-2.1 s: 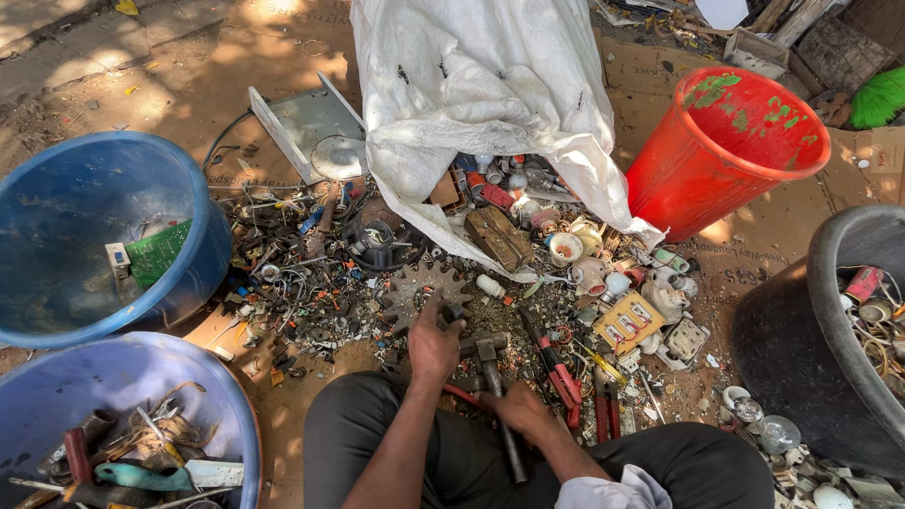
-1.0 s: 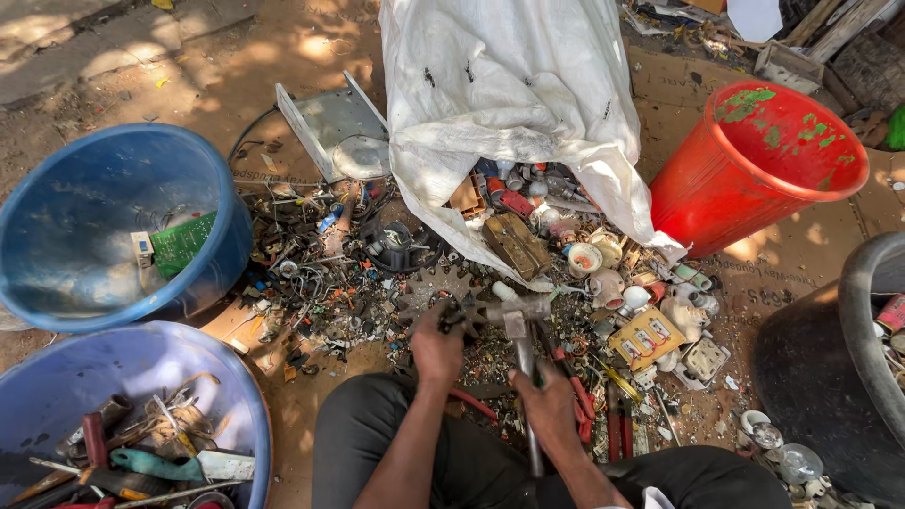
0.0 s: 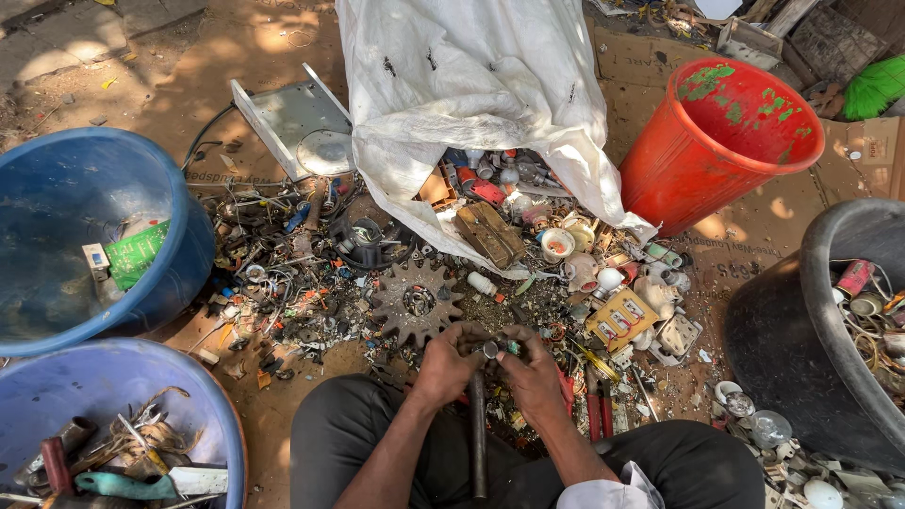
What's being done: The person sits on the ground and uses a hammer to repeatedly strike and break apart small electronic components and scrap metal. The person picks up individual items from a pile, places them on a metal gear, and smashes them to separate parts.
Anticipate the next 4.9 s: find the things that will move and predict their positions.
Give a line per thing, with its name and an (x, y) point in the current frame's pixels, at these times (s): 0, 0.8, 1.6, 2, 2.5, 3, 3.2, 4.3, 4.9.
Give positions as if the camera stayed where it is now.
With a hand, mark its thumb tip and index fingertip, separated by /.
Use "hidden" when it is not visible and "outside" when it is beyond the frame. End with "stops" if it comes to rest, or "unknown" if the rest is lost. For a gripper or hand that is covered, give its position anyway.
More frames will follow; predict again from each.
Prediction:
metal hammer: (478, 396) (478, 396) (478, 396) (478, 396) (478, 396) (489, 388) (486, 388) (485, 348) (508, 339)
small round electrical component: (489, 349) (455, 327) (491, 353) (490, 349) (474, 326) hidden hidden hidden hidden
small green plastic piece: (512, 346) (523, 368) (516, 356) (503, 349) hidden hidden hidden hidden hidden
left hand: (490, 354)/(485, 332) (453, 320)/(462, 316) (486, 341)/(489, 342) (484, 349)/(490, 334) (473, 341)/(474, 312) (444, 332)/(438, 304) (439, 329)/(441, 304) (446, 335)/(441, 309) (446, 328)/(443, 309)
right hand: (498, 356)/(503, 333) (517, 344)/(517, 342) (499, 352)/(495, 345) (499, 356)/(493, 326) (504, 351)/(510, 324) (475, 389)/(482, 373) (476, 385)/(478, 385) (485, 368)/(498, 334) (501, 358)/(520, 329)

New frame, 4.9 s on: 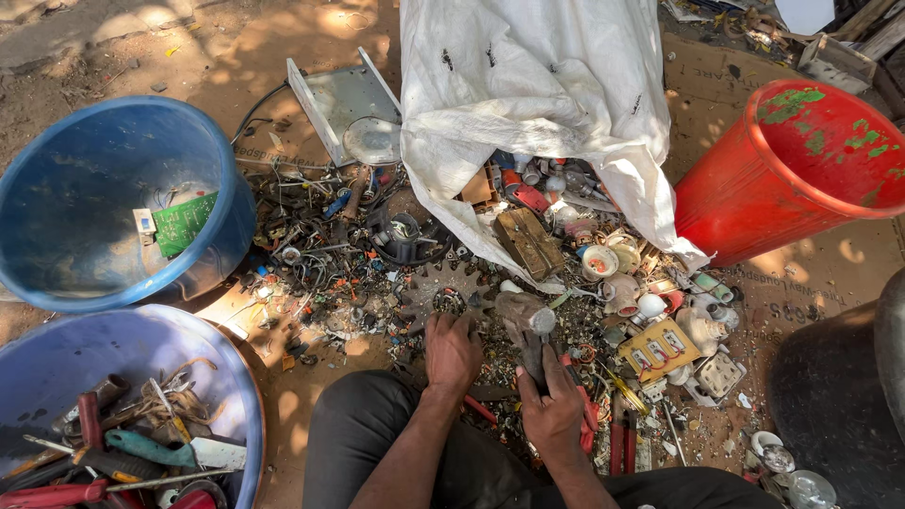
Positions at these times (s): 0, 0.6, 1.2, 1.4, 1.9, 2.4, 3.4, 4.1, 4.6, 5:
metal hammer: (534, 356) (552, 364) (550, 369) (545, 375) (517, 352) (500, 344) (505, 352) (505, 341) (508, 347) (500, 346)
left hand: (468, 332)/(467, 312) (485, 371)/(491, 350) (507, 357)/(509, 349) (466, 334)/(457, 317) (456, 338)/(449, 318) (456, 329)/(445, 314) (441, 343)/(438, 329) (456, 341)/(450, 319) (465, 344)/(456, 316) (451, 345)/(441, 322)
right hand: (522, 373)/(546, 345) (541, 363)/(558, 346) (538, 370)/(554, 353) (535, 371)/(548, 353) (511, 371)/(523, 343) (490, 357)/(509, 336) (501, 361)/(511, 344) (493, 358)/(507, 330) (503, 361)/(513, 343) (494, 361)/(515, 336)

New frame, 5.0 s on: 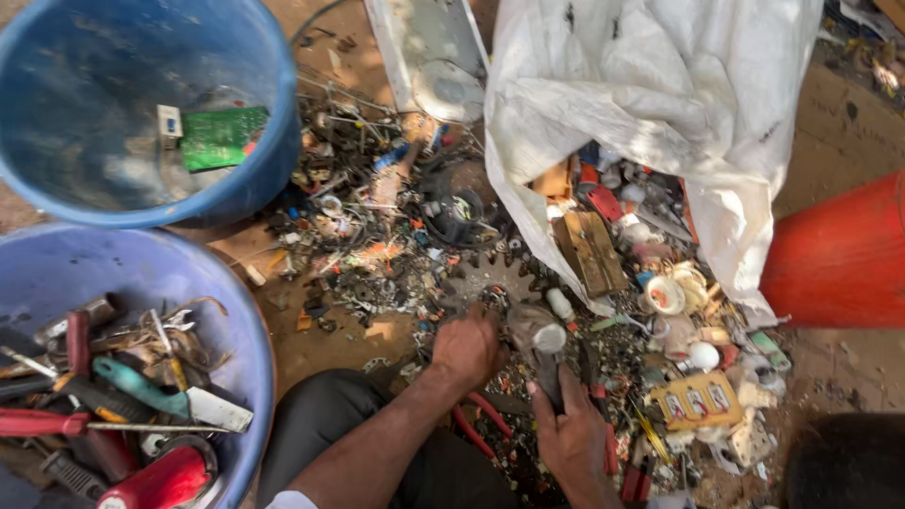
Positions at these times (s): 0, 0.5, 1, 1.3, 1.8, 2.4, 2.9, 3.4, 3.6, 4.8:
metal hammer: (549, 376) (551, 374) (538, 380) (544, 378) (563, 388) (550, 372) (569, 376) (590, 382) (602, 375) (592, 375)
left hand: (492, 355)/(484, 327) (492, 347)/(485, 331) (495, 350)/(488, 326) (498, 344)/(493, 323) (495, 339)/(492, 320) (490, 337)/(488, 328) (494, 340)/(489, 328) (487, 337)/(484, 334) (494, 325)/(488, 302) (512, 341)/(505, 306)
right hand: (537, 388)/(562, 364) (537, 386)/(562, 362) (530, 395)/(554, 366) (533, 392)/(557, 368) (547, 389)/(572, 360) (540, 385)/(555, 360) (551, 386)/(569, 360) (569, 388)/(581, 365) (582, 391)/(588, 368) (574, 383)/(586, 359)

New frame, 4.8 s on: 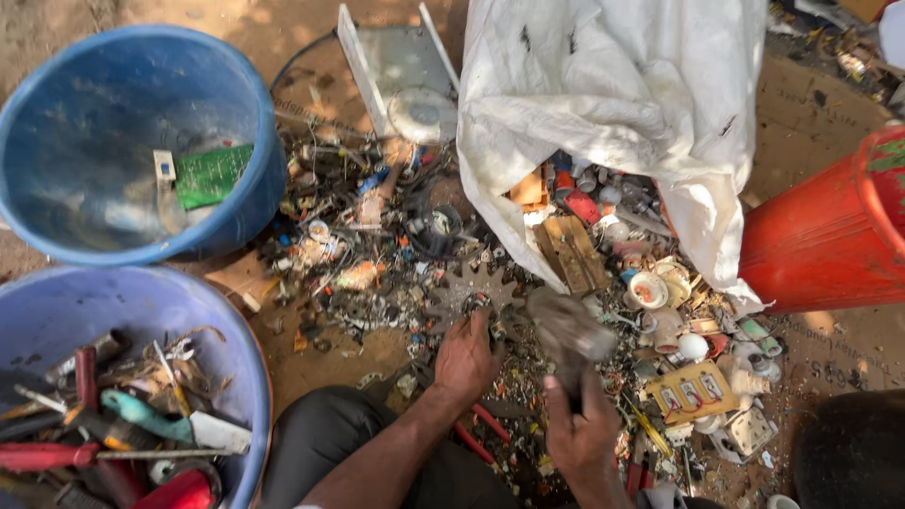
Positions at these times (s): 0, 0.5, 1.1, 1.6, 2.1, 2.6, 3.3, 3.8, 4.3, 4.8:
metal hammer: (571, 370) (589, 381) (533, 374) (535, 376) (530, 374) (532, 374) (599, 389) (538, 362) (514, 378) (545, 431)
small round electrical component: (479, 303) (476, 307) (475, 313) (468, 318) (470, 312) (468, 313) (464, 315) (464, 315) (464, 315) (488, 349)
left hand: (496, 345)/(486, 311) (493, 347)/(486, 310) (491, 352)/(486, 320) (490, 350)/(482, 315) (484, 352)/(483, 314) (483, 351)/(484, 312) (411, 276)/(405, 273) (407, 286)/(402, 280) (408, 290)/(404, 290) (500, 332)/(501, 327)
right hand: (555, 380)/(565, 356) (567, 388)/(588, 359) (527, 396)/(543, 374) (535, 392)/(552, 360) (528, 395)/(543, 359) (534, 392)/(550, 363) (583, 409)/(587, 392) (528, 373)/(543, 383) (506, 396)/(529, 392) (524, 431)/(532, 444)

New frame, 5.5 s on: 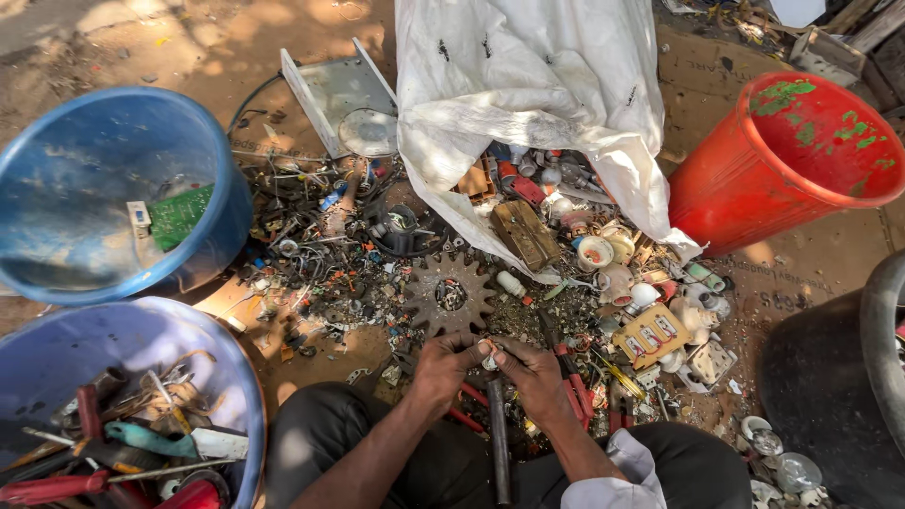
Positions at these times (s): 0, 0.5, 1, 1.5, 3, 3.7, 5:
left hand: (487, 348)/(488, 347) (484, 362)/(485, 347) (488, 361)/(489, 342) (483, 342)/(489, 334) (487, 341)/(494, 341) (483, 344)/(479, 329) (494, 348)/(494, 343)
right hand: (495, 356)/(487, 340) (495, 354)/(486, 355) (500, 344)/(492, 363) (486, 357)/(494, 334) (501, 353)/(503, 345) stops

